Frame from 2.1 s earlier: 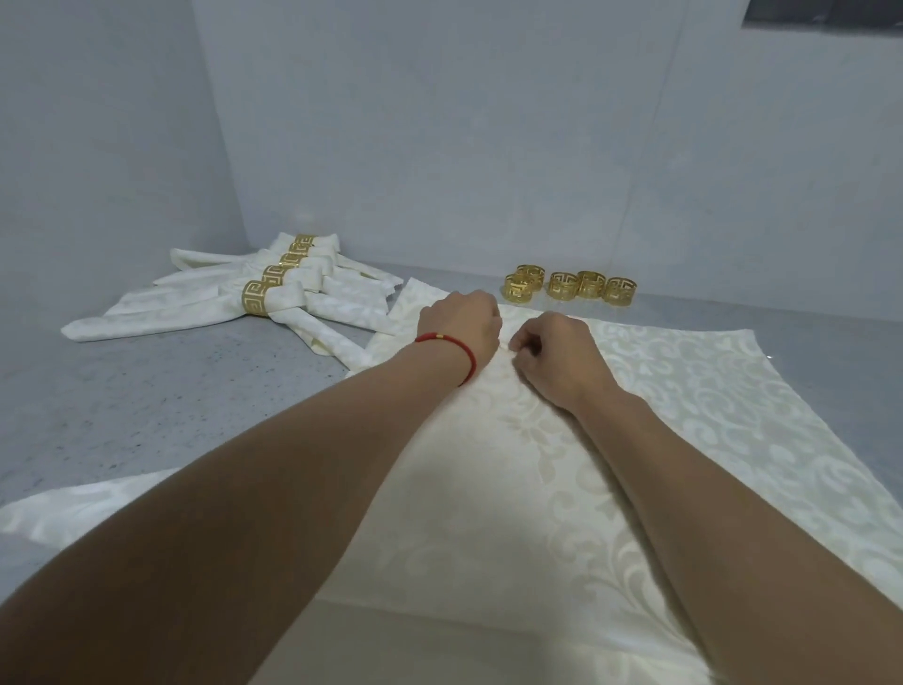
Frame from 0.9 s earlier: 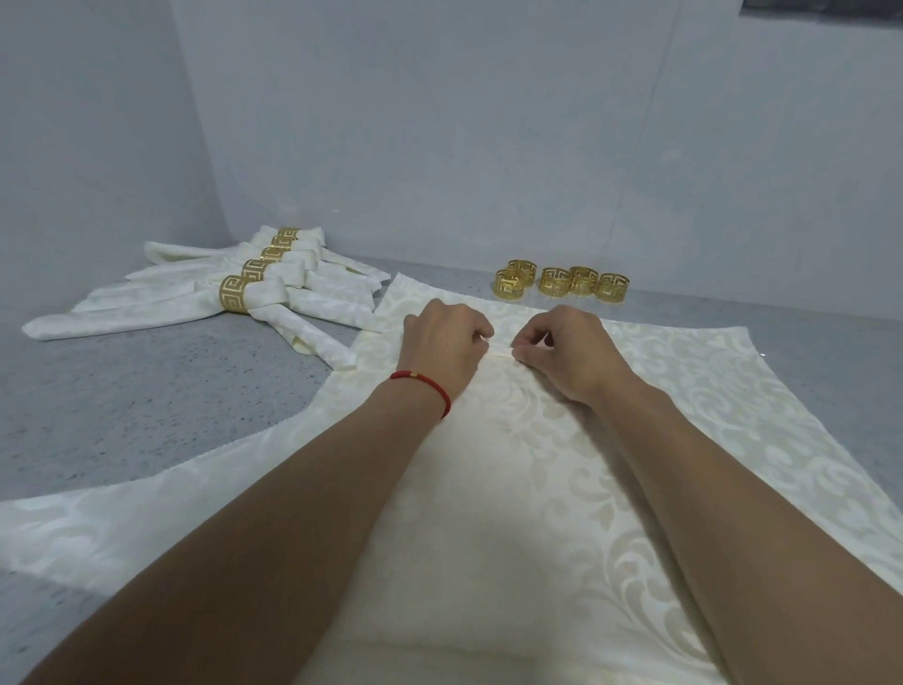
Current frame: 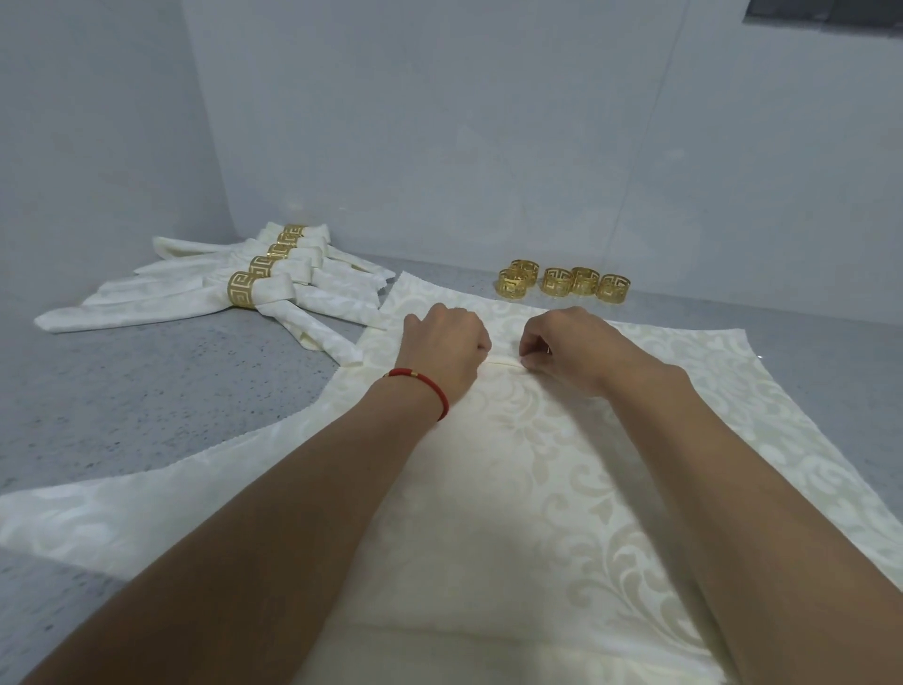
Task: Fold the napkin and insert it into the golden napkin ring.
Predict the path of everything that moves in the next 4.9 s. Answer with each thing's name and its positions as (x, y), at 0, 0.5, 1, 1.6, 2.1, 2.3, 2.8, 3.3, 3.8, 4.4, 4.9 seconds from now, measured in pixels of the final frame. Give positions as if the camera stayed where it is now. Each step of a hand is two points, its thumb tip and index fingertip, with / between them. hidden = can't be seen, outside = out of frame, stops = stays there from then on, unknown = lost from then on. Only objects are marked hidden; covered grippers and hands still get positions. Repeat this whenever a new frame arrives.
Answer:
cream patterned napkin: (497, 501) (502, 497) (498, 502) (495, 502) (497, 507) (500, 504) (502, 502) (505, 509) (502, 501) (498, 515) (501, 536)
left hand: (459, 345)/(468, 362) (456, 355)/(480, 360) (453, 355)/(477, 351) (462, 365)/(470, 375) (459, 379)/(472, 375) (461, 377)/(463, 382) (436, 390)/(459, 402) (439, 407)/(461, 404) (439, 410)/(453, 412) (425, 430)/(443, 433) (406, 454)/(427, 456)
right hand: (532, 356)/(529, 359) (546, 366)/(530, 369) (547, 376)/(539, 370) (545, 383)/(551, 381) (550, 396)/(549, 392) (552, 397)/(554, 396) (574, 404)/(559, 400) (574, 448)/(573, 443) (575, 428)/(571, 428) (591, 452)/(571, 456) (599, 513)/(577, 488)

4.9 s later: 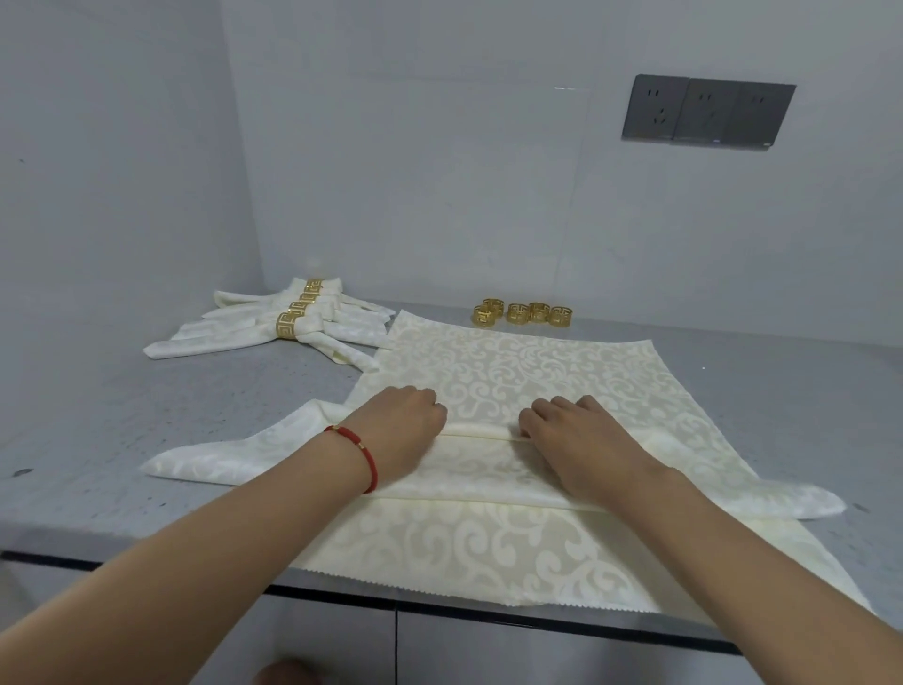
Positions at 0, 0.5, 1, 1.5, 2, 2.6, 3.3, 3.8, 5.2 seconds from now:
cream patterned napkin: (480, 463) (480, 463) (479, 469) (478, 479) (480, 484) (481, 493) (451, 503) (443, 495) (536, 514)
left hand: (417, 415)/(430, 418) (414, 415)/(429, 414) (422, 427)/(426, 432) (414, 442)/(417, 453) (400, 461)/(421, 461) (401, 485)/(425, 483) (427, 533)/(432, 484) (435, 479)/(424, 468) (478, 497)/(447, 499)
right hand: (540, 442)/(526, 429) (543, 425)/(540, 427) (546, 443)/(537, 443) (557, 459)/(542, 458) (566, 472)/(558, 474) (554, 490)/(543, 497) (440, 464)/(448, 426) (442, 481)/(450, 430) (566, 501)/(581, 508)

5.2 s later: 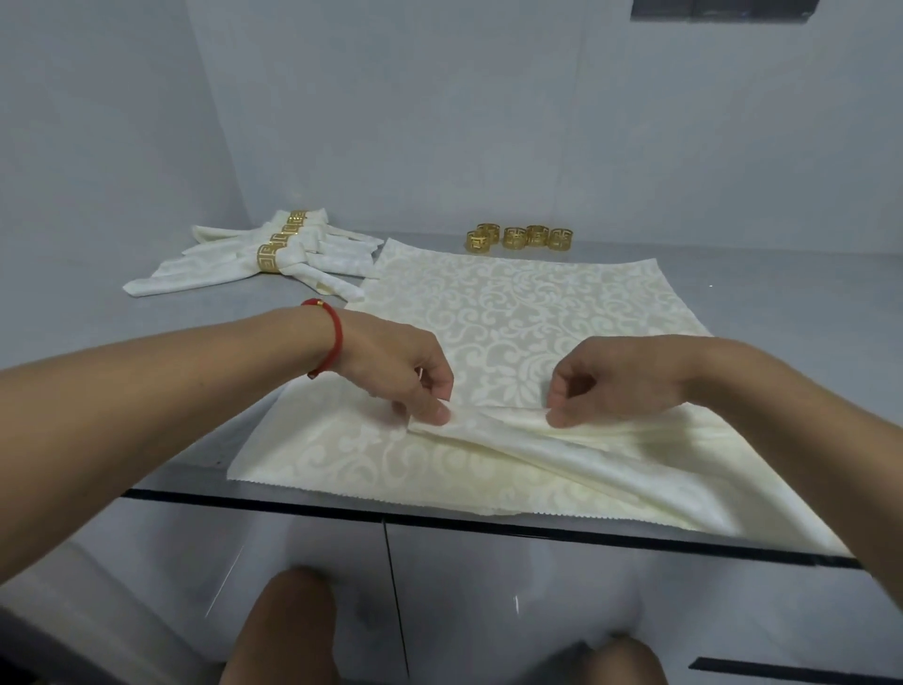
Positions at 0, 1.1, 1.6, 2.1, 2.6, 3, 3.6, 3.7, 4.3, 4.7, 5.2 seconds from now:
cream patterned napkin: (515, 431) (474, 393) (467, 387) (459, 382) (474, 371) (477, 371) (481, 365) (481, 363) (447, 282) (445, 278) (439, 263)
golden napkin ring: (477, 242) (477, 242) (477, 242) (477, 242) (477, 242) (477, 242) (477, 242) (477, 242) (477, 242) (472, 241) (569, 231)
left hand: (455, 415)/(424, 418) (453, 386)/(421, 387) (451, 376)/(419, 388) (456, 375)/(424, 368) (467, 368)/(456, 362) (467, 369)/(456, 362) (468, 369)/(471, 348) (468, 369)/(468, 345) (415, 290)/(414, 276) (416, 284)/(416, 274) (405, 277)/(403, 272)
right hand: (547, 417)/(563, 424) (496, 374)/(524, 385) (487, 369)/(514, 376) (476, 394)/(458, 359) (486, 361)/(458, 359) (489, 362)/(480, 357) (487, 362)/(482, 358) (485, 360)/(480, 354) (499, 240)/(497, 245) (472, 244)/(483, 241) (569, 228)/(570, 237)

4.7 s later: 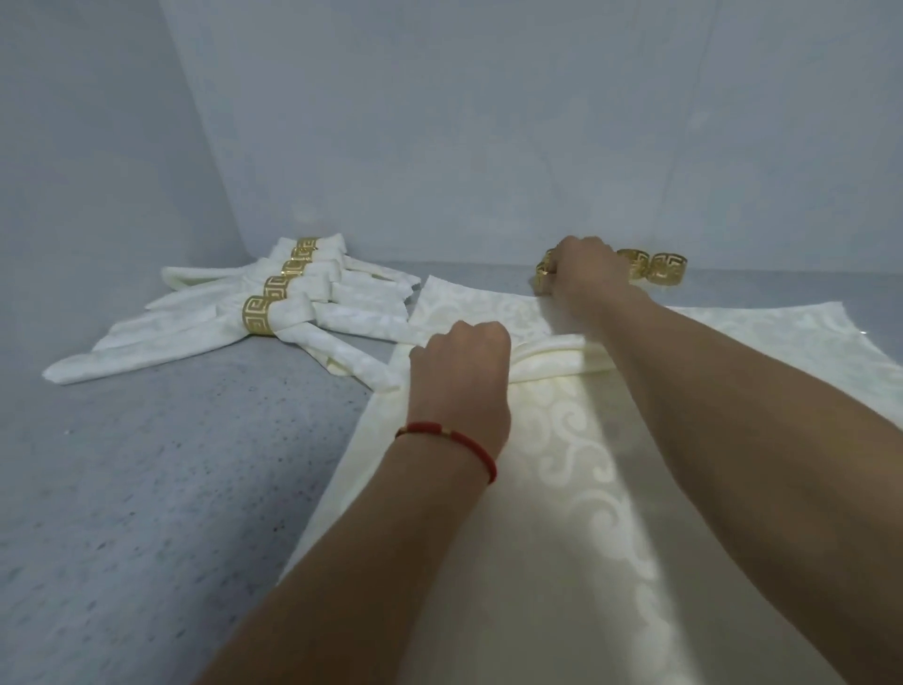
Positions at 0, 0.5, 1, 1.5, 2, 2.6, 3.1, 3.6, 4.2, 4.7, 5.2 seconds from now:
cream patterned napkin: (529, 360) (539, 342) (550, 337) (575, 363) (621, 384) (646, 361) (693, 384) (677, 390) (693, 426) (665, 415) (683, 427)
golden napkin ring: (545, 278) (765, 285) (759, 329) (671, 388) (643, 378) (663, 351) (703, 374) (691, 373) (648, 388) (606, 393) (647, 401)
left hand: (478, 364)/(484, 358) (463, 357)/(462, 354) (468, 359)/(460, 355) (488, 371)/(483, 365) (519, 405)/(528, 399) (520, 383)/(531, 378) (557, 370)/(559, 376) (579, 401)/(580, 364) (637, 370)/(621, 344) (604, 401)/(597, 343) (600, 376)/(587, 337)
right hand: (544, 282)/(559, 276) (755, 277)/(747, 289) (755, 329)/(766, 316) (668, 410)/(678, 354) (629, 403)/(651, 357) (682, 348)/(656, 341) (674, 359)/(670, 374) (661, 368)/(659, 371) (658, 377)/(650, 376) (673, 366)/(666, 361) (679, 350)/(709, 388)

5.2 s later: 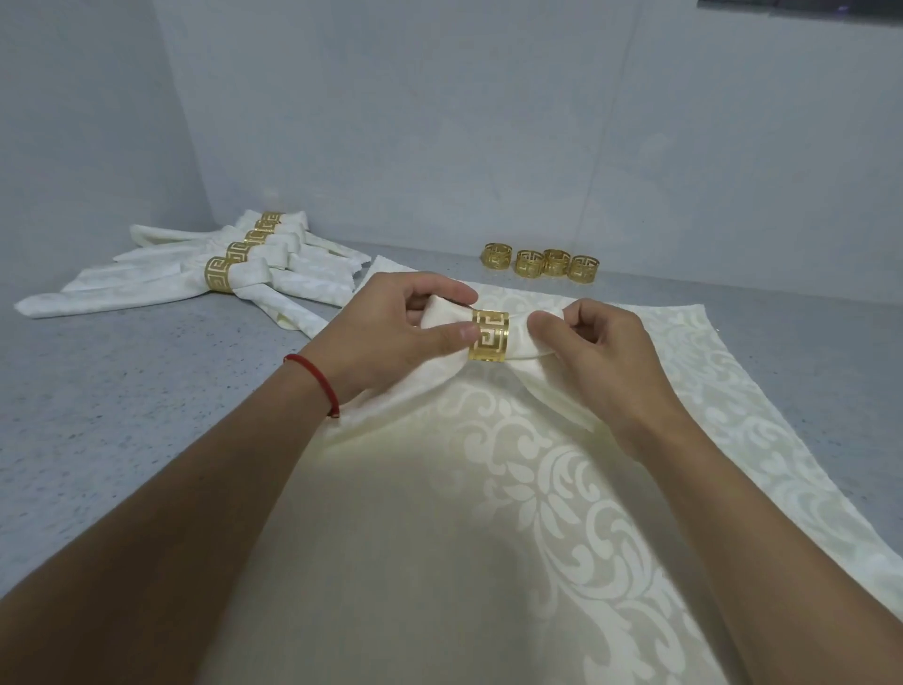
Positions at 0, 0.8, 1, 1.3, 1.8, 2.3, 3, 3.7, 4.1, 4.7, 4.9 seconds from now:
cream patterned napkin: (491, 343) (489, 358) (486, 363) (398, 365) (153, 374) (199, 299) (191, 294) stops
golden napkin ring: (488, 336) (489, 351) (486, 356) (397, 357) (150, 367) (196, 296) (187, 291) stops
cream patterned napkin: (522, 431) (522, 431) (522, 431) (522, 431) (522, 431) (522, 431) (522, 431) (522, 431) (570, 486) (637, 595) outside
left hand: (478, 329)/(476, 301) (467, 345)/(465, 318) (467, 344)/(465, 338) (361, 350)/(388, 342) (82, 363)/(110, 359) (153, 281)/(154, 265) (154, 269)/(138, 257) (421, 429)/(380, 423) (429, 420)/(418, 427) (425, 416)/(445, 386) (453, 662)/(475, 600)
right hand: (537, 314)/(557, 344) (521, 338)/(517, 336) (508, 330)/(515, 339) (433, 383)/(437, 368) (193, 361)/(218, 379) (228, 287)/(256, 300) (218, 275)/(246, 299) (640, 417)/(639, 417) (738, 447)/(718, 446) (677, 591)/(679, 564) outside

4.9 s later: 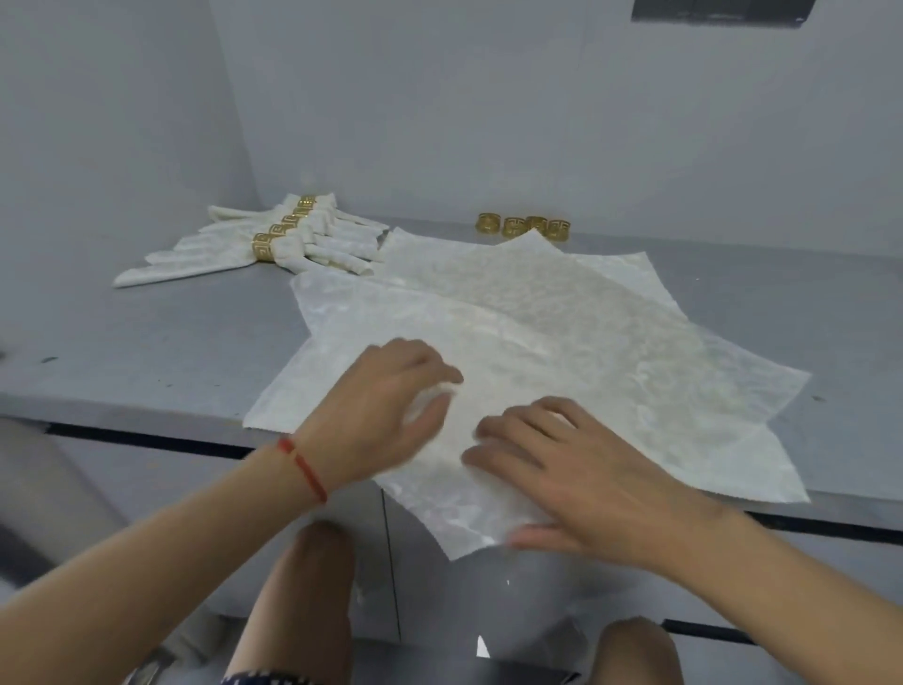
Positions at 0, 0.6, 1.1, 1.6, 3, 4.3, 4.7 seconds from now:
cream patterned napkin: (529, 360) (505, 363) (473, 380) (465, 358) (468, 371) (470, 363) (472, 364)
left hand: (449, 395)/(461, 378) (395, 461)/(419, 439) (417, 378)/(415, 404) (420, 269)/(412, 279) (440, 279)/(459, 280) (441, 259)/(462, 265) (457, 266)/(463, 260)
right hand: (514, 530)/(482, 457) (554, 502)/(506, 466) (572, 399)/(655, 418) (512, 286)/(524, 287) (473, 262)/(480, 255) (487, 271)/(475, 272) (485, 267)/(481, 274)

